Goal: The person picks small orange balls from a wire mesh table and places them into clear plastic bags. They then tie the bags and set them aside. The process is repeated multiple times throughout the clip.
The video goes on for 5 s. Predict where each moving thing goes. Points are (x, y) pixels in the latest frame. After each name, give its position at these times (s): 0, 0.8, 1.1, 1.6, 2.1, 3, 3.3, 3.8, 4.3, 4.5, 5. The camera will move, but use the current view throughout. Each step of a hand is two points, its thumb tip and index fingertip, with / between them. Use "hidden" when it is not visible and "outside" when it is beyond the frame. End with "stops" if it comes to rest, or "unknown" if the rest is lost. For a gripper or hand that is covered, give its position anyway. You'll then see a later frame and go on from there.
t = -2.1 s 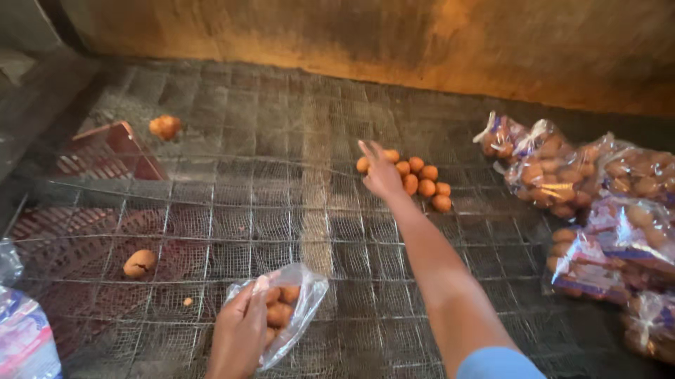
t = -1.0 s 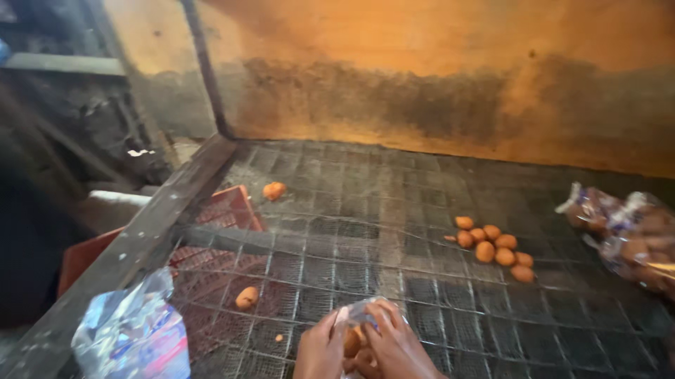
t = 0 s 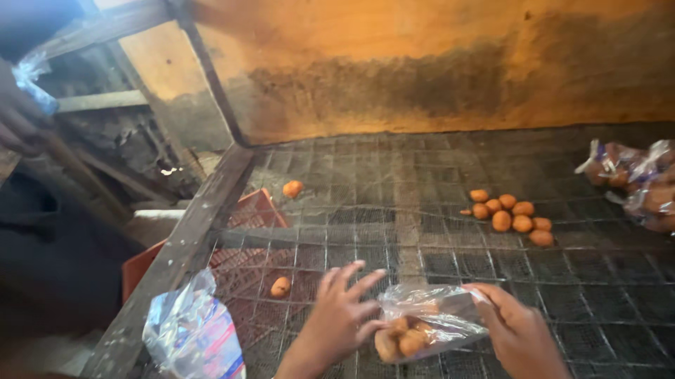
clear plastic bag of orange balls: (420, 324) (418, 322) (431, 345) (406, 345) (412, 331) (424, 356) (416, 357) (414, 353) (415, 344) (416, 365) (403, 375)
left hand: (389, 330)/(378, 312) (393, 304)/(407, 283) (405, 304)/(420, 307) (421, 345)/(424, 349) (411, 342)/(415, 341) (401, 324)/(419, 336) (409, 335)/(413, 342) (429, 377)/outside (409, 355)/(410, 351) (410, 370)/(412, 370) (395, 355)/(397, 347)
right hand: (475, 299)/(469, 284) (477, 303)/(476, 295) (472, 327)/(475, 327) (417, 352)/(413, 339) (425, 333)/(420, 309) (460, 313)/(461, 329) (453, 349)/(449, 348) outside/(422, 361) outside/(417, 370) (436, 367)/(416, 335) (414, 364)/(415, 359)

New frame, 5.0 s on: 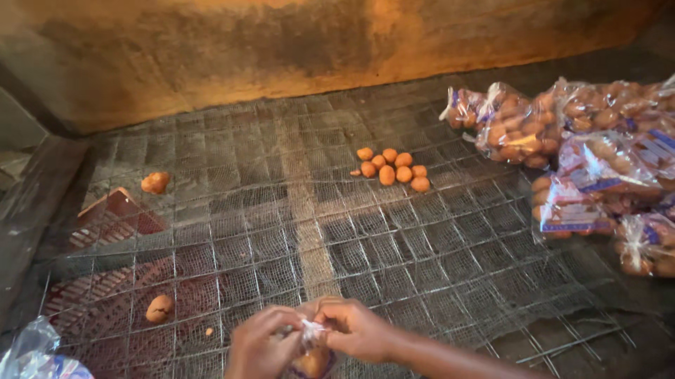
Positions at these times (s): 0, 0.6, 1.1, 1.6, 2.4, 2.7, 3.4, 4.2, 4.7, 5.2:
clear plastic bag of orange balls: (312, 353) (336, 339) (327, 334) (326, 343) (316, 351) (331, 347) (313, 357) hidden hidden hidden
empty printed plastic bag: (40, 358) (40, 358) (40, 358) (40, 358) (40, 358) (40, 358) (40, 358) (40, 358) outside outside
left hand: (302, 333)/(302, 325) (310, 349)/(312, 337) (329, 338)/(330, 329) (325, 334)/(328, 304) (312, 345)/(318, 329) (318, 343)/(321, 317) (314, 322)/(302, 318) (227, 333)/(208, 323) (102, 375)/(97, 375) (73, 359)/(76, 359)
right hand: (321, 339)/(322, 333) (346, 301)/(359, 300) (341, 316)/(353, 327) (336, 334)/(328, 306) (329, 341)/(321, 331) (327, 318)/(319, 323) (333, 336)/(325, 318) (397, 275)/(390, 236) (365, 295)/(355, 273) (372, 298)/(363, 277)

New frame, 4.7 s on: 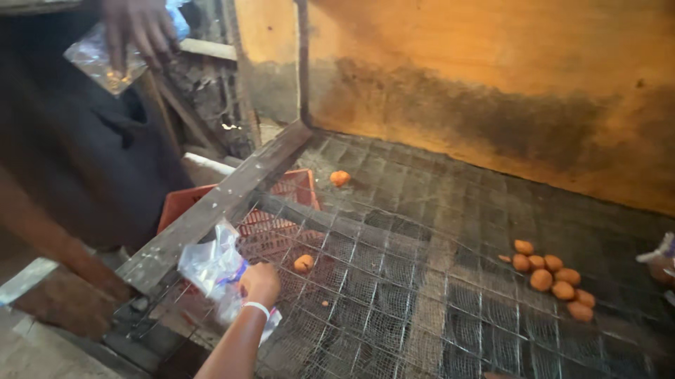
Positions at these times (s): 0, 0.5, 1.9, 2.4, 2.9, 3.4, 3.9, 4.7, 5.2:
clear printed plastic bag: (224, 279) (239, 279) (516, 377) (438, 367) (437, 344) (462, 323) (468, 327) (451, 320) (450, 357)
empty printed plastic bag: (214, 268) (221, 265) (290, 266) stops
left hand: (268, 278)/(265, 276) (265, 256)/(264, 258) outside/(458, 363) (442, 375)/(454, 370) (421, 358)/(435, 349) (399, 300)/(402, 287) (417, 304)/(423, 295) (432, 316)/(439, 323) (453, 345)/(445, 350)
right hand: (472, 374)/(471, 347) outside/(477, 358) (547, 338)/(523, 331) (510, 338)/(498, 334) (515, 341)/(497, 316) (515, 339)/(514, 344) (504, 345)/(507, 350) (474, 343)/(478, 335) (454, 360)/(453, 350)

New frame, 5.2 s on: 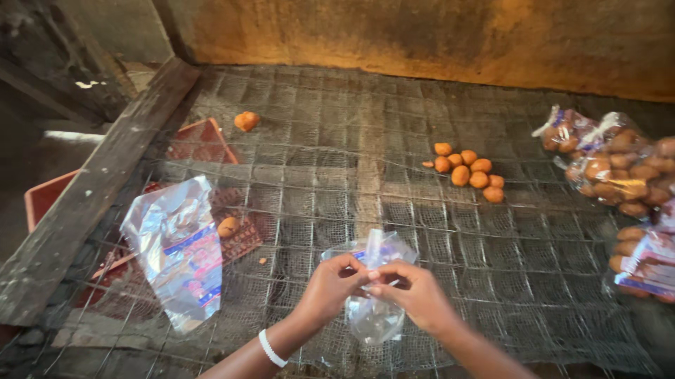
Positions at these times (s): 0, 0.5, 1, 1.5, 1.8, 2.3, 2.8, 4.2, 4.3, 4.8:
clear printed plastic bag: (373, 286) (375, 265) (387, 280) (393, 291) (419, 287) (352, 298) (354, 274) (335, 264) (338, 268) (353, 275)
left hand: (373, 275)/(367, 282) (349, 261)/(341, 254) (365, 287)/(376, 267) (420, 356)/(443, 337) (428, 370)/(452, 346) (325, 258)/(332, 259) (324, 248)/(324, 244) (333, 261)/(342, 273) (334, 260)/(343, 269) (334, 257)/(341, 262)
right hand: (377, 288)/(375, 279) (423, 249)/(423, 248) (376, 298)/(369, 296) (384, 273)/(379, 256) (408, 254)/(407, 230) (379, 291)/(374, 284) (466, 184)/(483, 170) (338, 281)/(342, 270) (340, 276)/(344, 280) (435, 164)/(442, 159)

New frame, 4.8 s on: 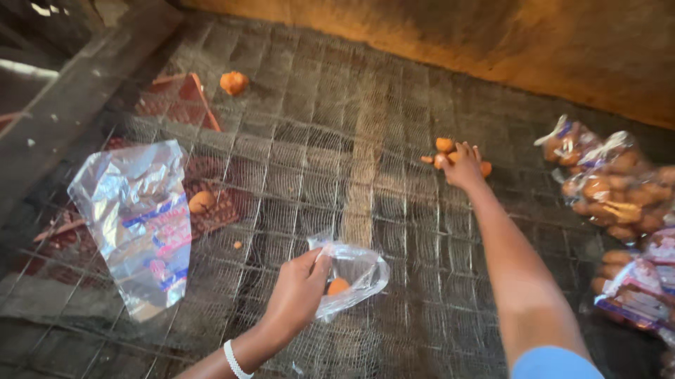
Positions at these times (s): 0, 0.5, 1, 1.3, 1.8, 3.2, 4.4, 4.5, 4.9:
clear printed plastic bag: (346, 279) (347, 282) (347, 286) (349, 282) (329, 269) (325, 252) (328, 271) (315, 271) (322, 282)
handful of orange balls: (448, 161) (433, 161) (420, 166) (423, 159) (330, 269) hidden hidden hidden hidden
handful of orange balls: (466, 156) (466, 156) (466, 156) (466, 156) (466, 156) (442, 140) (406, 221) (359, 273) (330, 263)
left hand: (327, 257)/(334, 261) (330, 258)/(335, 260) (331, 264)/(334, 276) (327, 257)/(337, 270) (311, 247)/(327, 252) (346, 273)/(346, 247) (311, 247)/(323, 257) (311, 249)/(323, 260) (305, 253)/(309, 239)
right hand: (441, 160)/(448, 156) (420, 172)/(436, 154) (408, 177)/(417, 155) (425, 148)/(424, 141) (323, 290)/(331, 250) (429, 156)/(435, 144) (407, 212)/(400, 198) (359, 257)/(354, 245) (349, 246)/(342, 246)

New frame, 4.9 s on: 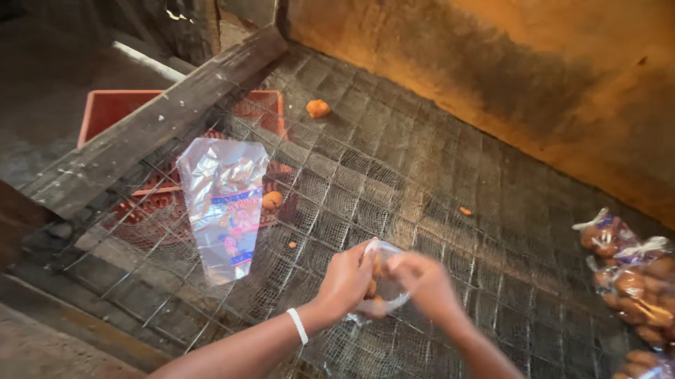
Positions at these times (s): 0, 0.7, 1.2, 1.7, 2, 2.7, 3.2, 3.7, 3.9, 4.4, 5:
clear printed plastic bag: (380, 280) (372, 269) (358, 275) (340, 273) (364, 274) (366, 278) (367, 284) (343, 253) (329, 246) (399, 269) (424, 344)
cracked orange ball: (272, 199) (272, 199) (272, 199) (273, 186) (390, 176) hidden hidden hidden hidden hidden hidden
lumpy orange ball: (317, 108) (317, 108) (317, 108) (317, 108) (317, 108) (317, 108) (317, 108) (317, 108) (317, 108) (317, 108) (528, 95)
left hand: (373, 250)/(375, 241) (387, 269)/(391, 249) (378, 313)/(374, 310) (364, 326)/(369, 318) (377, 273)/(373, 272) (369, 238)/(372, 239) (374, 251)/(369, 250) (343, 200)/(345, 212) (342, 199)/(340, 205) (434, 306)/(430, 284) outside/(424, 363)
right hand: (404, 259)/(396, 258) (455, 203)/(460, 196) (316, 200)/(316, 190) (278, 195)/(275, 175) (403, 186)/(384, 168) (425, 310)/(417, 292) (428, 335)/(430, 328) (441, 332)/(444, 327) (428, 309)/(431, 301) (461, 89)/(482, 53) (535, 104)/(547, 87)

